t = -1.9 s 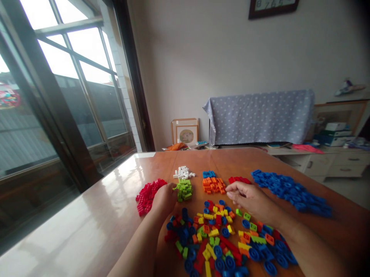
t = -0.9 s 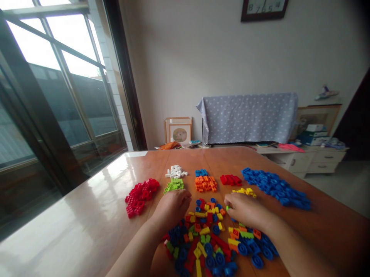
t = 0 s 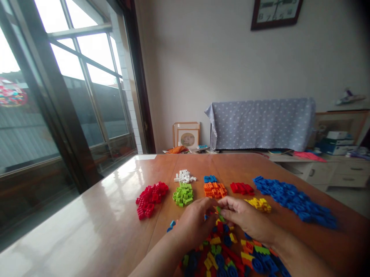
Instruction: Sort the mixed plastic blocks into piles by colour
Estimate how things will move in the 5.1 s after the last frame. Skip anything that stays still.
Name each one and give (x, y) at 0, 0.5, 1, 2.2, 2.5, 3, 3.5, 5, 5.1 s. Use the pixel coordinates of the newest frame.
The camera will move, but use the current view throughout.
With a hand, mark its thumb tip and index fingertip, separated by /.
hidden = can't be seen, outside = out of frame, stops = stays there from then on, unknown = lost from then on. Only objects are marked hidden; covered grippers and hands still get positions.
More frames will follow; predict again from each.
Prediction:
lime green block: (219, 209) (200, 197) (178, 188) hidden hidden hidden hidden hidden hidden
lime green block: (221, 218) (221, 213) (221, 209) (205, 202) hidden hidden hidden hidden hidden
left hand: (215, 216)/(220, 209) (198, 204)/(202, 200) (179, 192)/(179, 187) (206, 208)/(206, 206) (177, 189)/(177, 191) (178, 191)/(178, 195) (189, 192)/(188, 198) (225, 270)/(211, 218) (229, 268)/(214, 217)
right hand: (219, 212)/(216, 212) (220, 208)/(217, 204) (223, 206)/(220, 202) (222, 205)/(217, 203) (227, 199)/(224, 198) (231, 194)/(228, 195) (240, 187)/(237, 190) (239, 190)/(239, 202) (239, 190)/(239, 202)

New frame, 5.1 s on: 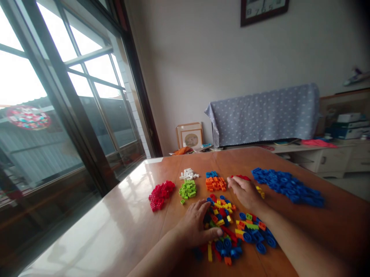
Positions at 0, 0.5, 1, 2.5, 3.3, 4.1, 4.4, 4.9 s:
left hand: (222, 238)/(212, 204) (215, 196)/(213, 191) (213, 203)/(216, 193) (207, 202)/(212, 193) (208, 201)/(213, 194) (211, 200)/(213, 193) (211, 201)/(213, 193) (208, 199)/(212, 193)
right hand: (230, 179)/(232, 190) (225, 195)/(217, 190) (229, 197)/(220, 193) (221, 200)/(221, 198) (214, 198)/(218, 197) (241, 175)/(246, 177) (239, 177)/(244, 179) (235, 174)/(241, 179)

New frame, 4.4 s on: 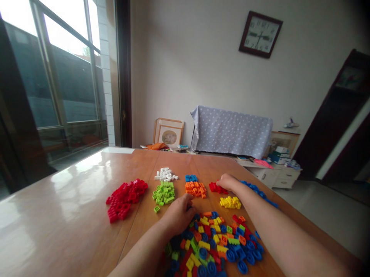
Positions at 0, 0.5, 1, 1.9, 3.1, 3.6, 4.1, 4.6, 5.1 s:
left hand: (193, 211)/(195, 201) (190, 208)/(194, 201) (183, 207)/(190, 203) (187, 209)/(191, 205) (190, 209)/(191, 209) (190, 212)/(193, 211) stops
right hand: (218, 185)/(223, 187) (217, 182)/(222, 188) (206, 209)/(206, 211) (217, 186)/(217, 185) (232, 187)/(231, 189) (244, 235)/(244, 230) (224, 224)/(221, 220) (213, 230)/(213, 231) (217, 196)/(219, 196)

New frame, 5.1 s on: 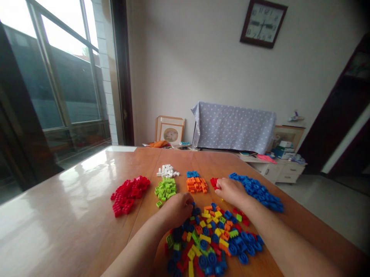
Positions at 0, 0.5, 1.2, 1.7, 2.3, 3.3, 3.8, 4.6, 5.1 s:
right hand: (218, 191)/(220, 191) (221, 182)/(218, 183) (219, 185)/(217, 186) (219, 188)/(217, 189) (217, 185)/(218, 188) (206, 184)/(206, 186) (213, 191)/(209, 191) (218, 213)/(215, 213) (213, 203)/(212, 204)

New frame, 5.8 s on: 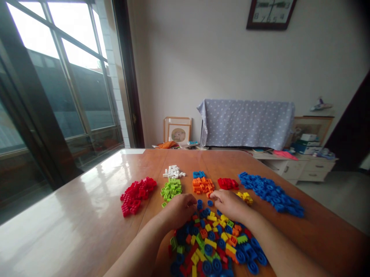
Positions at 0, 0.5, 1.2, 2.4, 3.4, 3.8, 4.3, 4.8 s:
round blue block: (210, 203) (210, 203) (210, 203) (201, 202) (270, 184) hidden hidden hidden
round blue block: (199, 204) (199, 204) (199, 204) hidden (193, 202) (193, 202) (194, 201) (216, 210)
left hand: (194, 208)/(197, 208) (196, 208)/(198, 209) (196, 208)/(198, 209) (194, 210)/(203, 202) (190, 203)/(194, 202) (190, 203)/(194, 202) (192, 202)/(195, 200) (216, 213)/(215, 210)
right hand: (218, 203)/(213, 201) (213, 201)/(205, 198) (217, 200)/(210, 195) (207, 205)/(205, 204) (272, 190)/(273, 191) (273, 186)/(273, 186) (275, 180)/(272, 178) (220, 218)/(220, 218)

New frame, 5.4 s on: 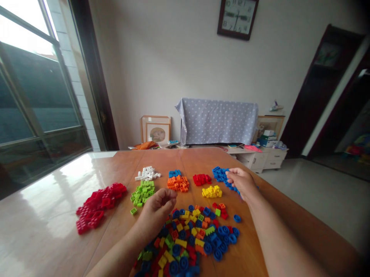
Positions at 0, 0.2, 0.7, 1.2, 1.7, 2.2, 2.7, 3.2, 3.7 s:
round blue block: (227, 172) (235, 173) hidden hidden hidden hidden hidden hidden hidden
round blue block: (237, 219) (237, 219) (237, 219) (237, 219) (241, 196) (244, 178) hidden hidden hidden
left hand: (178, 200)/(176, 200) (175, 198)/(174, 200) (173, 196)/(171, 198) (171, 195)/(170, 198) (172, 195)/(170, 199) (172, 195)/(170, 199) (171, 196)/(170, 198) (171, 196)/(170, 199) (167, 193)/(166, 196)
right hand: (226, 173)/(228, 173) (235, 173)/(237, 172) (237, 174)/(237, 175) (230, 206)/(233, 209) (230, 207)/(233, 205) (241, 179)/(243, 177) (245, 177)/(246, 176) (225, 203)/(226, 202) (224, 209)/(223, 206)

